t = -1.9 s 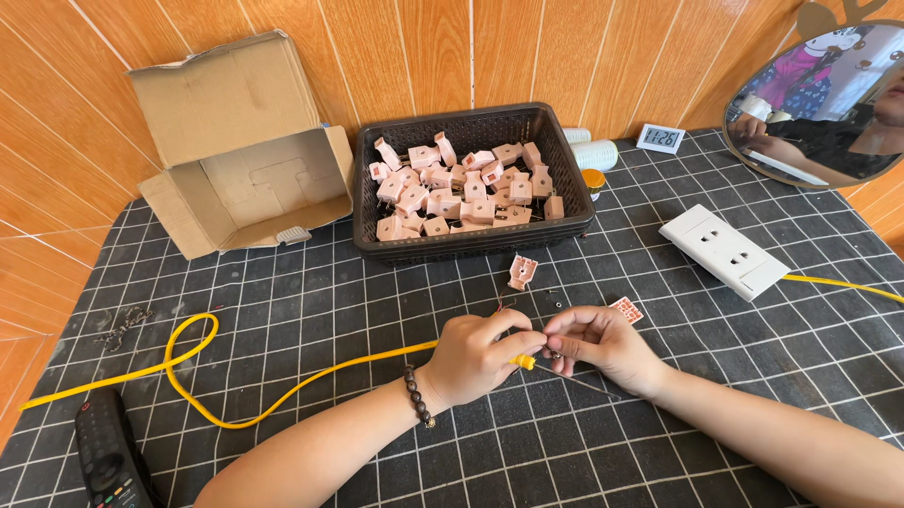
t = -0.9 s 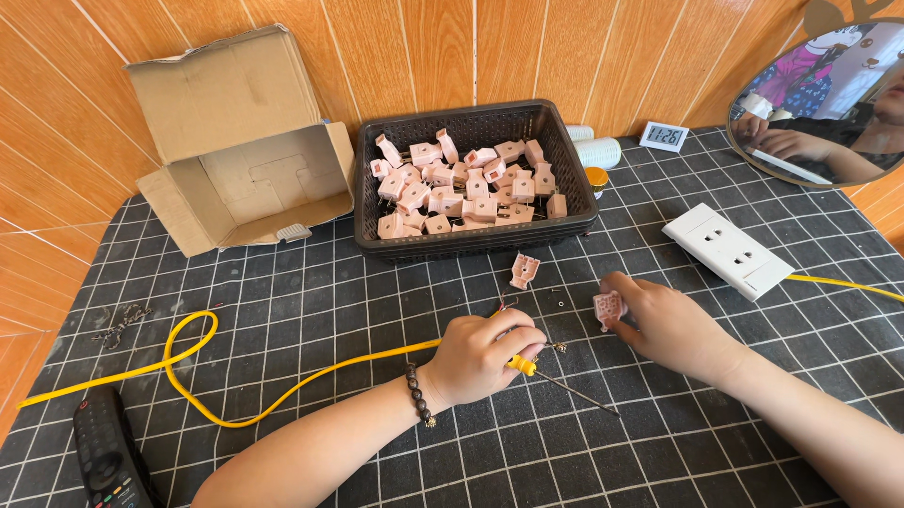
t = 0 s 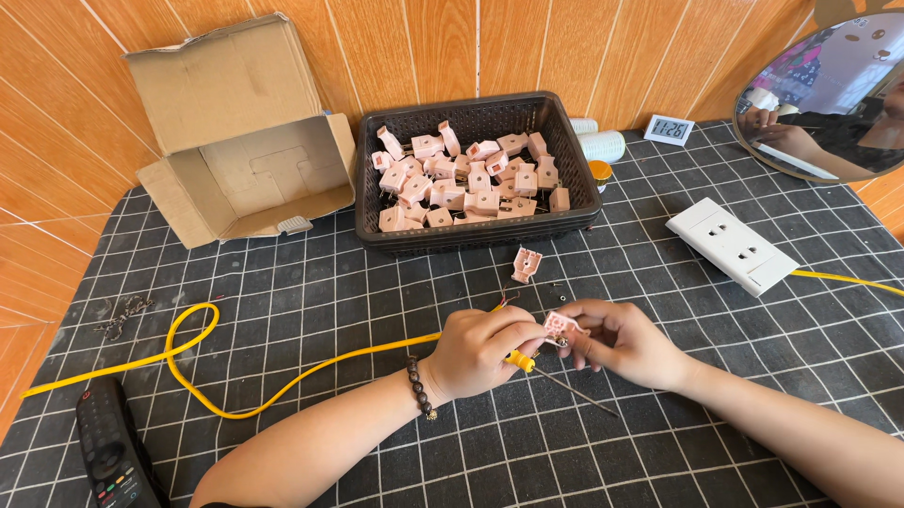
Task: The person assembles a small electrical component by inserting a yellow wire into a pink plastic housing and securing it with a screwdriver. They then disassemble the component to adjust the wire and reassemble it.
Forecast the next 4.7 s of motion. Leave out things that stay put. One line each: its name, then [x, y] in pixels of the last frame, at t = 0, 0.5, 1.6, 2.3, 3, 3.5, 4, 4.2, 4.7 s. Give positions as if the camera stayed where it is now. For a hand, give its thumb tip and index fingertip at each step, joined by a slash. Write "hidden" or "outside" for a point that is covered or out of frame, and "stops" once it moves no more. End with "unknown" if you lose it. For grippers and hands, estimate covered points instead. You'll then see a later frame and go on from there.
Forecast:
yellow and blue screwdriver: [533, 367] [534, 359] [535, 358] [526, 358] [539, 320] [548, 325] [545, 325] [542, 318] [540, 315]
pink plug housing half: [561, 327] [559, 337] [561, 342] [565, 341] [596, 292] [602, 287] stops
metal plug prong: [548, 333] [552, 331] [551, 332] [557, 329] [593, 274] [598, 267] stops
left hand: [540, 337]/[539, 338] [534, 330]/[539, 334] [532, 330]/[537, 334] [539, 326]/[545, 327] [534, 329]/[532, 313] stops
right hand: [566, 341]/[550, 326] [560, 345]/[552, 334] [558, 348]/[556, 342] [558, 346]/[560, 341] [592, 292]/[597, 309] [593, 285]/[601, 313] [594, 284]/[603, 314] [594, 284]/[606, 315] [598, 284]/[617, 316]

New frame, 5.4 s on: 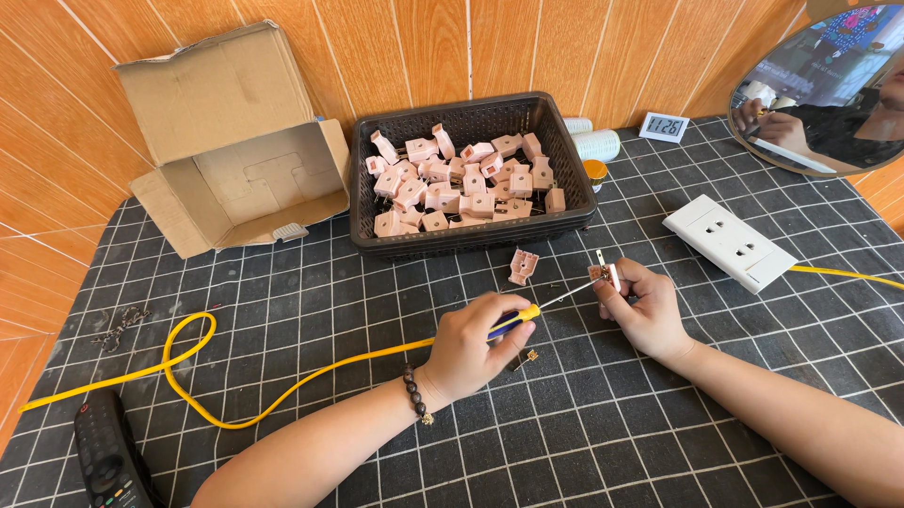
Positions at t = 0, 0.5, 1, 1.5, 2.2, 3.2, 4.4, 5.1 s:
pink plug housing half: [605, 277] [604, 281] [594, 289] [598, 282] [602, 281] [602, 282] [600, 282] [567, 328]
metal plug prong: [600, 260] [599, 264] [584, 272] [597, 263] [599, 263] [595, 265] [596, 267] [565, 301]
left hand: [527, 320]/[531, 305] [522, 314]/[529, 303] [515, 315]/[524, 291] [527, 322]/[529, 298] [527, 322]/[530, 307] [515, 307]/[520, 300] [518, 310]/[531, 307] [505, 313]/[522, 307]
right hand: [597, 277]/[617, 303] [595, 283]/[616, 308] [586, 297]/[606, 311] [591, 282]/[601, 311] [595, 280]/[611, 308] [596, 287]/[617, 304] [593, 289]/[612, 305] [564, 321]/[536, 328]

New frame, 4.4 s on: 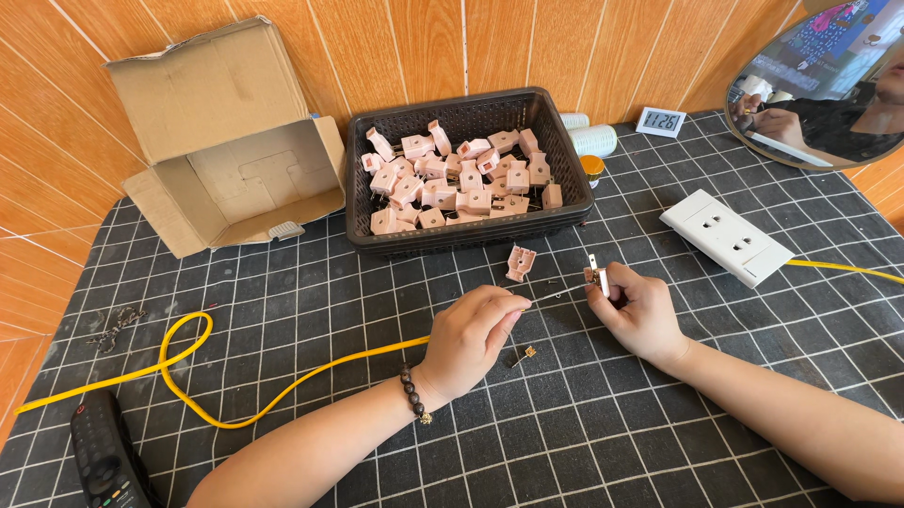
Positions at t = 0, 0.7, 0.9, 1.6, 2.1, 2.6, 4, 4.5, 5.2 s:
yellow and blue screwdriver: [537, 299] [519, 313] [518, 319] [517, 334] [519, 336] [522, 340] [515, 343] [516, 338] [520, 336]
pink plug housing half: [597, 279] [564, 325] [559, 338] [561, 336] [575, 310] [592, 300] [554, 333] [555, 327] [556, 335]
metal plug prong: [593, 264] [563, 299] [550, 310] [553, 307] [568, 284] [581, 275] [540, 312] stops
metal plug prong: [525, 354] [525, 354] [525, 354] [533, 347] [542, 332] [550, 318] [544, 327] stops
left hand: [515, 308]/[528, 305] [502, 312]/[519, 305] [503, 315]/[524, 306] [530, 327]/[535, 324] [529, 324]/[536, 320] [534, 328]/[546, 320] [531, 329]/[541, 327] [524, 327]/[535, 328] [521, 329]/[533, 330]
right hand: [590, 286]/[610, 302] [561, 319]/[534, 326] [554, 331]/[525, 340] [561, 333]/[530, 339] [578, 301]/[544, 315] [596, 289]/[566, 310] [553, 350]/[537, 326] [554, 347]/[536, 324] [549, 352]/[540, 334]

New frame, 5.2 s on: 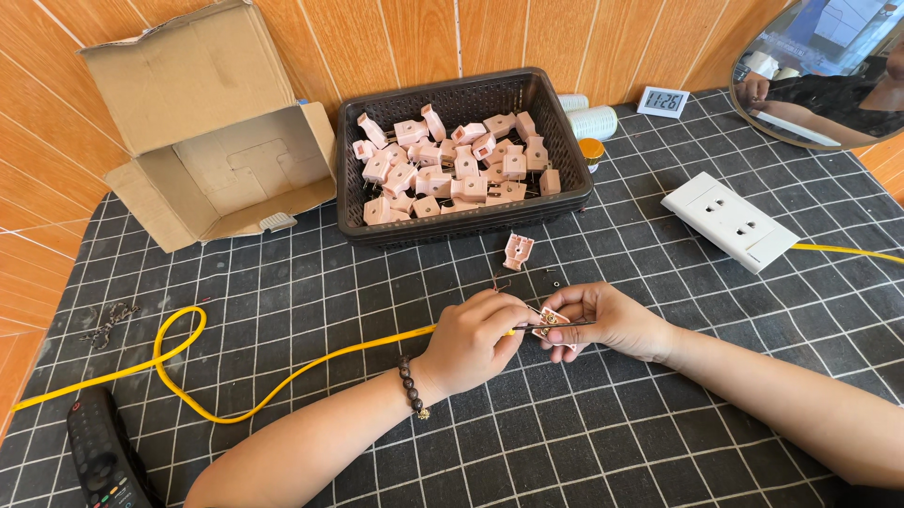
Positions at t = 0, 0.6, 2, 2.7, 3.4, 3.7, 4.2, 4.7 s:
yellow and blue screwdriver: [516, 329] [524, 328] [543, 303] [527, 301] [523, 298] stops
pink plug housing half: [554, 326] [554, 330] [595, 272] stops
metal plug prong: [538, 306] [540, 309] [607, 251] [605, 255] [596, 257] stops
metal plug prong: [540, 319] [541, 324] [594, 250] [592, 254] stops
left hand: [517, 321]/[529, 323] [518, 321]/[530, 325] [530, 329]/[537, 301] [525, 311]/[524, 298] [519, 306]/[520, 294] [516, 302]/[518, 293] [515, 301]/[511, 296] [519, 302]/[519, 297]
right hand: [546, 343]/[537, 325] [544, 345]/[539, 338] [584, 266]/[591, 274] [584, 274]/[592, 276] stops

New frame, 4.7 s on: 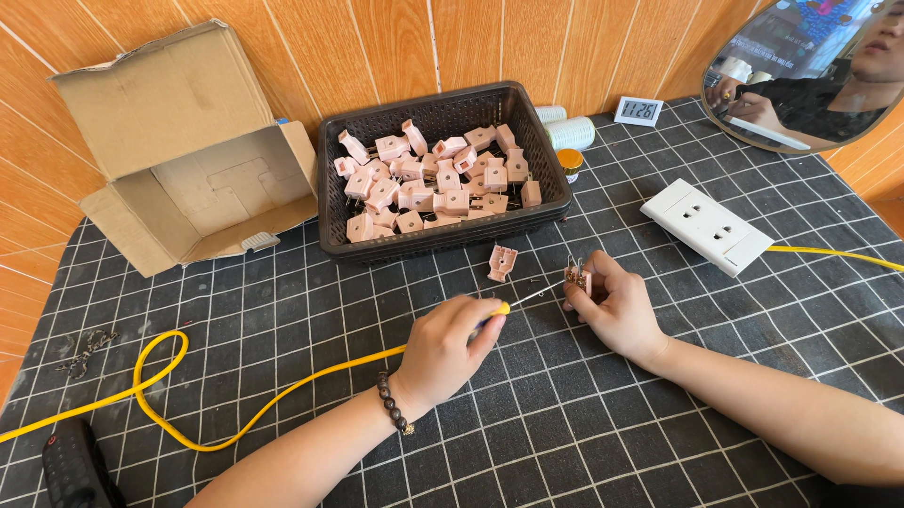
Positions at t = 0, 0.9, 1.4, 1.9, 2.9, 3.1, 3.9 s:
yellow and blue screwdriver: [506, 308] [512, 299] [502, 317] [501, 315] [504, 316] [504, 314] [525, 381]
metal plug prong: [579, 264] [579, 265] [573, 269] [574, 269] [571, 267] [572, 266] [587, 243]
metal plug prong: [571, 264] [569, 265] [563, 269] [562, 269] [561, 267] [560, 266] [573, 243]
left hand: [503, 314]/[503, 308] [494, 316]/[508, 299] [493, 317]/[502, 289] [501, 322]/[505, 291] [496, 321]/[525, 317] [498, 320]/[522, 317] [524, 333]/[533, 319]
right hand: [568, 286]/[576, 291] [567, 286]/[577, 290] [567, 292]/[575, 293] [564, 292]/[573, 296] [563, 293]/[568, 296] [562, 292]/[569, 296] [581, 248]/[561, 260]

